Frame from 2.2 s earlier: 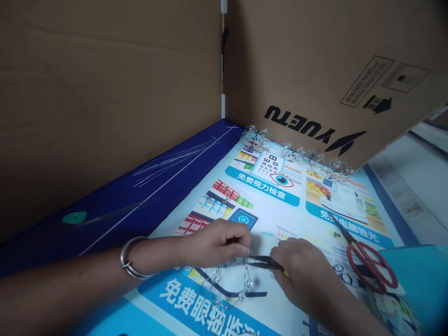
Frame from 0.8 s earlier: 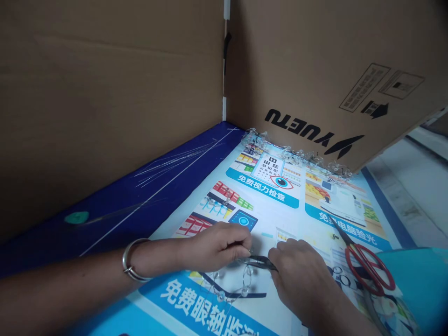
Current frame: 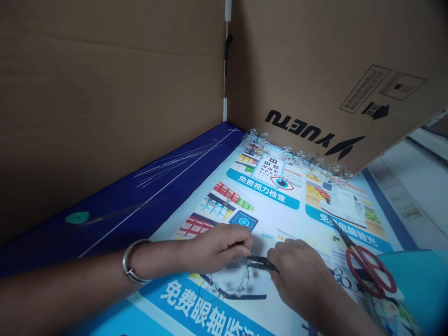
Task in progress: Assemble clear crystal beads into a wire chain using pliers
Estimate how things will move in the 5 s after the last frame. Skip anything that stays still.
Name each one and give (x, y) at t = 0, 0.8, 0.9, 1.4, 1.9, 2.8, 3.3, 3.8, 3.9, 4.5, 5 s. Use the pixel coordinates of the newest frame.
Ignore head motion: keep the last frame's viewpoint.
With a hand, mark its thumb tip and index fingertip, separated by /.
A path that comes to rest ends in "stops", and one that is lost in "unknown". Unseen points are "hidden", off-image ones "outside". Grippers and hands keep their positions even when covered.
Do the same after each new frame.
left hand: (251, 251)/(246, 256) (249, 253)/(245, 258) (249, 253)/(245, 258) (249, 251)/(245, 256) (249, 250)/(244, 255) (248, 251)/(244, 254) (248, 257)/(246, 260) (247, 262)/(245, 265) (248, 259)/(245, 263) (249, 245)/(244, 248) (248, 243)/(244, 246)
right hand: (276, 265)/(276, 273) (275, 265)/(273, 275) (275, 265)/(273, 275) (277, 268)/(272, 274) (281, 272)/(272, 275) (276, 266)/(274, 271) (278, 270)/(272, 276) (281, 276)/(273, 279) (278, 272)/(273, 276) (281, 269)/(275, 275) (283, 269)/(277, 273)

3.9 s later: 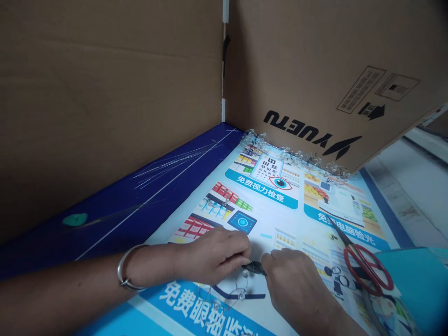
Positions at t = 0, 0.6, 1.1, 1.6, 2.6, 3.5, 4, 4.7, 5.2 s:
yellow-handled pliers: (257, 268) (261, 267) (262, 265) (261, 264) (260, 263) (268, 263) (265, 266) (260, 266) (264, 256)
crystal bead wire chain: (229, 287) (233, 281) (236, 281) (236, 283) (236, 283) (234, 281) (236, 282) (237, 282) (237, 275)
left hand: (246, 260)/(243, 264) (247, 245)/(243, 249) (246, 244)/(242, 247) (248, 250)/(244, 257) (249, 250)/(243, 256) (248, 247)/(244, 252) (249, 249)/(245, 255) (250, 254)/(244, 261) (247, 241)/(244, 245)
right hand: (277, 272)/(272, 276) (279, 269)/(274, 275) (281, 269)/(275, 273) (281, 270)/(275, 273) (279, 266)/(274, 271) (281, 267)/(279, 271) (279, 269)/(276, 272) (283, 270)/(277, 276) (278, 262)/(275, 264)

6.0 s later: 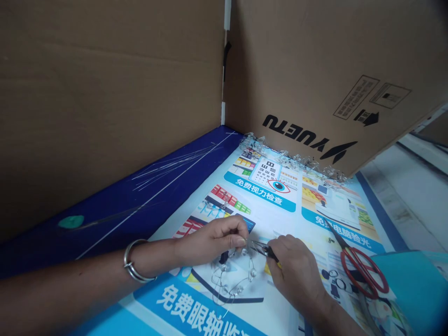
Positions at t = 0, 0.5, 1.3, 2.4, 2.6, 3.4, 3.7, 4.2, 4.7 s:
crystal bead wire chain: (234, 272) (233, 271) (233, 265) (232, 259) (232, 259) (234, 256) (235, 261) (238, 262) (237, 264)
left hand: (246, 238)/(244, 244) (245, 241)/(243, 244) (242, 230)/(239, 234) (241, 226)/(238, 231) (242, 229)/(240, 235) (238, 220)/(237, 225) (241, 234)/(244, 241) (243, 244)/(249, 248) (243, 245)/(247, 250)

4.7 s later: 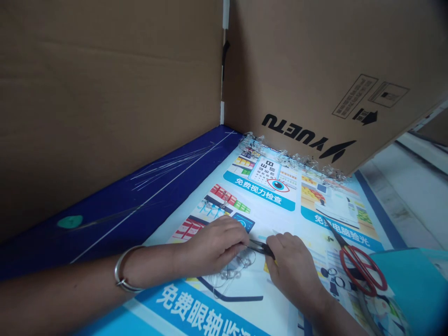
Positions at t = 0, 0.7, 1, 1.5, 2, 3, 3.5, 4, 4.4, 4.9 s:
crystal bead wire chain: (237, 263) (232, 259) (235, 255) (235, 254) (237, 254) (240, 257) (238, 257) (236, 257) (237, 256) (240, 258)
left hand: (242, 244)/(246, 249) (234, 222)/(237, 225) (233, 222)/(237, 226) (234, 222)/(238, 226) (235, 221)/(235, 225) (237, 227)/(241, 232) (236, 226)/(239, 229) (236, 227)/(241, 228) (236, 227)/(239, 230) (236, 238)/(246, 240)
right hand: (271, 254)/(269, 252) (275, 254)/(274, 257) (274, 261)/(276, 264) (272, 259)/(274, 263) (273, 257)/(275, 260) (279, 258)/(279, 262) (279, 261)/(280, 264) (276, 261)/(276, 267) (278, 263)/(278, 268) (282, 261)/(278, 266)

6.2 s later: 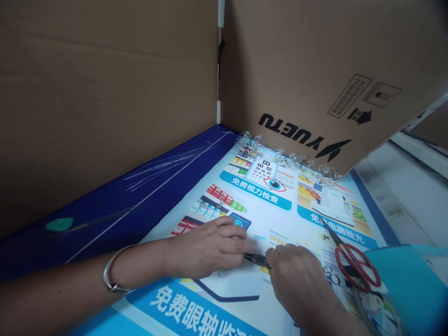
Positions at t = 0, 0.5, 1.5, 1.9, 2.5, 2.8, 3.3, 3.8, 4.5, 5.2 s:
yellow-handled pliers: (260, 260) (259, 262) (257, 253) (255, 264) (246, 265) (245, 266) (241, 268) (250, 265) (254, 264) (257, 261)
crystal bead wire chain: (230, 266) (234, 260) (223, 264) (221, 264) (221, 266) (220, 267) (218, 268) (221, 264) (227, 266) (230, 264)
left hand: (236, 259)/(238, 269) (232, 257)/(235, 262) (235, 246)/(234, 249) (235, 244)/(233, 246) (236, 247)/(236, 251) (232, 248)/(236, 255) (237, 251)/(236, 251) (237, 244)/(235, 245) (236, 239)/(235, 242) (234, 243)/(239, 252)
right hand: (278, 262)/(273, 268) (277, 263)/(274, 272) (268, 258)/(267, 261) (268, 269)/(264, 272) (262, 269)/(259, 272) (267, 270)/(260, 274) (263, 271)/(257, 274) (267, 270)/(261, 272) (263, 268)/(264, 274) (272, 266)/(268, 269)

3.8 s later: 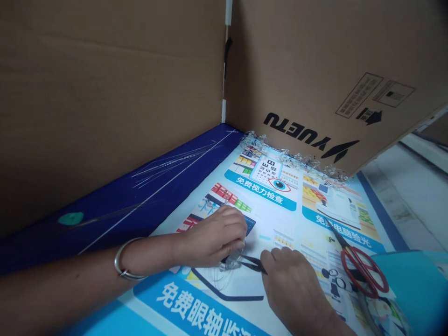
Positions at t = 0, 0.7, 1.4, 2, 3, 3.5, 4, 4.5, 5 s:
yellow-handled pliers: (255, 265) (260, 265) (263, 261) (263, 260) stops
crystal bead wire chain: (228, 263) (233, 265) (236, 264) stops
left hand: (244, 244)/(241, 245) (243, 239)/(242, 242) (241, 243)/(246, 252) (239, 242)/(245, 250) (250, 241)/(247, 248) (249, 246)/(246, 252) (248, 236)/(246, 240) (242, 239)/(243, 246) (243, 236)/(242, 241)
right hand: (273, 271)/(267, 273) (269, 269)/(269, 275) (277, 267)/(274, 270) (278, 267)/(274, 270) (279, 267)/(275, 269) (281, 267)/(276, 269) (282, 265)/(276, 270) (278, 263)/(275, 269) (276, 262)/(274, 267)

